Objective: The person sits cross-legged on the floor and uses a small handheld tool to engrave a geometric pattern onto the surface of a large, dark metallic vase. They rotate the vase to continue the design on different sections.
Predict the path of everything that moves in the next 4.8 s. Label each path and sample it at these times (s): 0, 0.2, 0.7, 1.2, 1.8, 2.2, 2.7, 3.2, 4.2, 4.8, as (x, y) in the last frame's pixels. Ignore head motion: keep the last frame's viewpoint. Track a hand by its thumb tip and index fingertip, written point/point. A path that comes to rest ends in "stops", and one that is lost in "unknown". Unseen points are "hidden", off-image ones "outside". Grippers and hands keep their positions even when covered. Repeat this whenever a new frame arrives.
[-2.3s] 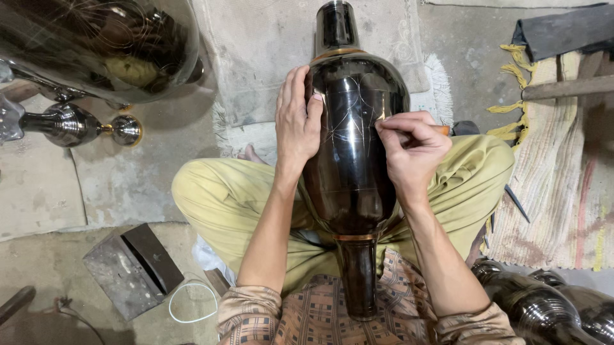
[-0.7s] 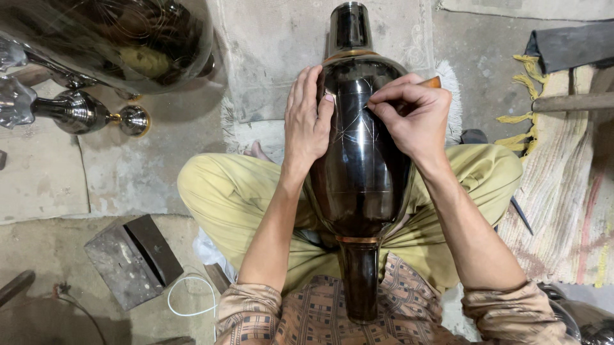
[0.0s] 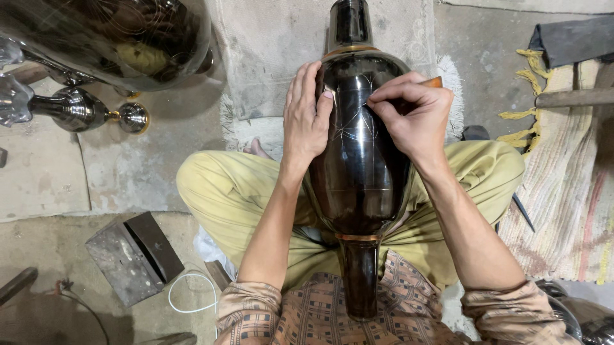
orange-handled engraving tool: (410, 92) (412, 94) (413, 96) (415, 99) (419, 108) (422, 112) (424, 117) (435, 109) (434, 111) (430, 119)
right hand: (376, 100)/(372, 95) (378, 103)/(375, 99) (376, 103)/(376, 100) (382, 109)/(379, 104) (385, 118)/(384, 114) (388, 124)/(387, 120) (389, 124)/(389, 121) (397, 104)/(401, 101) (396, 105)/(399, 104) (393, 115)/(395, 113)

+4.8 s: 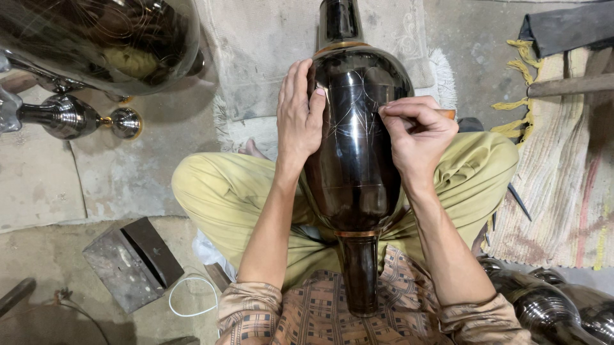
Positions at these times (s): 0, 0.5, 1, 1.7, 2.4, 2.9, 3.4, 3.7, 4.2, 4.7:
orange-handled engraving tool: (422, 113) (419, 122) (417, 128) (430, 132) (443, 132) (392, 86) (389, 83) (389, 86) stops
left hand: (318, 89)/(306, 60) (317, 88)/(305, 61) (317, 88)/(305, 61) (311, 85)/(288, 70) (289, 100)/(283, 82) (318, 84)/(305, 59) stops
right hand: (385, 111)/(387, 109) (383, 120)/(383, 119) (382, 126)/(380, 127) (419, 109)/(415, 141) (415, 125)/(420, 104) (357, 103)/(356, 82) (356, 97)/(353, 83) (355, 99)/(353, 90) (356, 100)/(354, 91) (360, 103)/(355, 96)

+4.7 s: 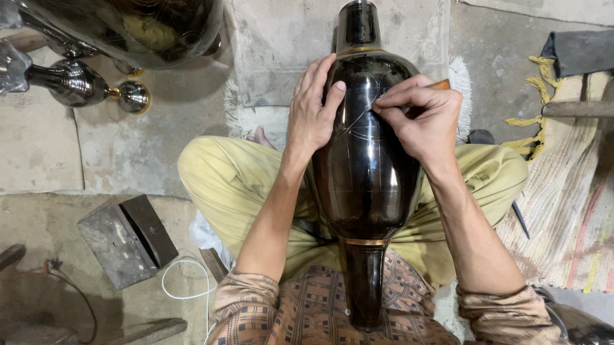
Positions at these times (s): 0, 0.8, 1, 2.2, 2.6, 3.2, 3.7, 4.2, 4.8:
orange-handled engraving tool: (416, 95) (420, 103) (423, 108) (444, 108) (443, 110) (439, 114) (438, 116) (437, 120) (433, 130)
right hand: (382, 106)/(379, 98) (385, 113)/(383, 109) (387, 120)/(387, 115) (406, 107)/(411, 99) (404, 106)/(410, 100) (402, 112)/(404, 106) (402, 112)/(404, 107) (398, 119)/(402, 114) (393, 128)/(397, 126)

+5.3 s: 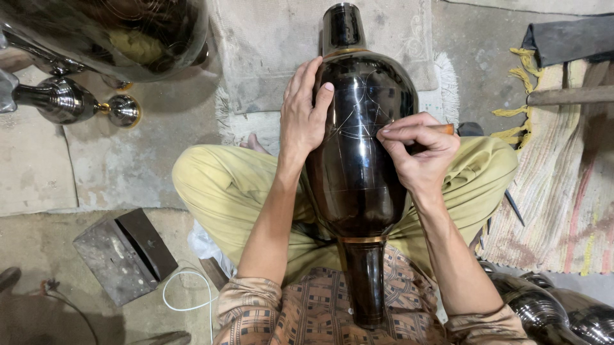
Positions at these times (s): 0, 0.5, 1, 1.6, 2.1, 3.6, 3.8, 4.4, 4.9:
orange-handled engraving tool: (421, 131) (402, 85) (403, 86) (405, 89) (408, 95) (430, 98) (429, 99) (429, 100) (426, 106)
right hand: (383, 133)/(385, 132) (369, 98)/(368, 90) (371, 98)/(368, 91) (375, 104)/(371, 98) (376, 109)/(373, 105) (392, 99)/(396, 94) (391, 98)/(395, 93) (392, 100)/(394, 95) (387, 107)/(391, 102)

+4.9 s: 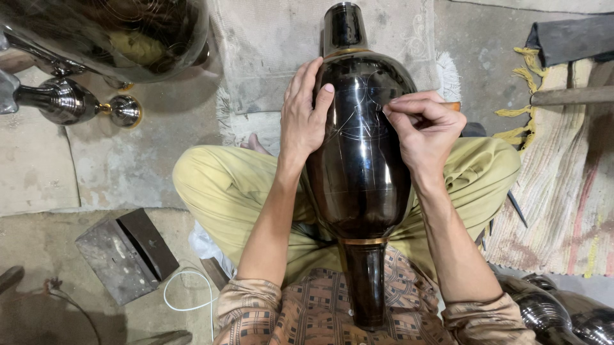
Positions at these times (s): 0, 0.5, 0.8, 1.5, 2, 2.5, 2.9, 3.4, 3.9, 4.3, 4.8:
orange-handled engraving tool: (427, 107) (427, 110) (426, 112) (425, 115) (423, 120) (420, 124) (449, 112) (437, 130) (446, 124) (402, 85) (402, 84)
left hand: (329, 84)/(316, 59) (330, 84)/(317, 58) (330, 83)/(317, 58) (330, 82)/(317, 58) (329, 82)/(317, 56) (330, 83)/(317, 58) (311, 82)/(297, 68) (297, 94)/(292, 80) (290, 94)/(284, 69) (321, 85)/(317, 58) (323, 86)/(318, 58)
right hand: (388, 108)/(392, 103) (389, 113)/(390, 108) (391, 115)/(390, 110) (390, 116)/(392, 113) (386, 120)/(388, 118) (382, 125)/(384, 125) (426, 111)/(429, 108) (418, 121)/(410, 130) (420, 122)/(425, 98) (369, 98)/(371, 82) (368, 93)/(368, 86)

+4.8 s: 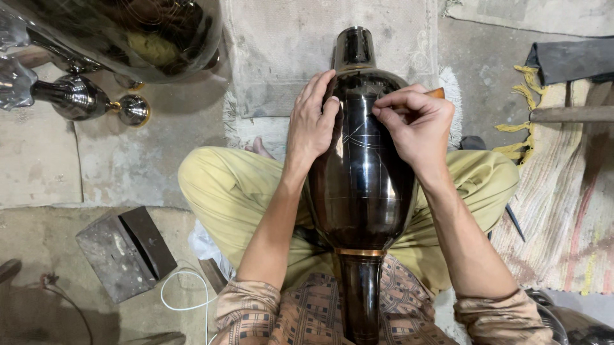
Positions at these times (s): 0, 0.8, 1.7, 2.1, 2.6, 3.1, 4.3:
orange-handled engraving tool: (412, 102) (417, 112) (425, 130) (428, 133) (443, 124) (437, 121) (435, 129)
left hand: (333, 99)/(329, 72) (334, 99)/(330, 72) (333, 98)/(332, 71) (333, 98)/(330, 71) (348, 104)/(342, 71) stops
right hand: (378, 109)/(378, 102) (386, 120)/(382, 115) (390, 137)/(390, 133) (393, 141)/(393, 137) (405, 122)/(411, 112) (400, 118)/(406, 112) (400, 127)/(402, 122)

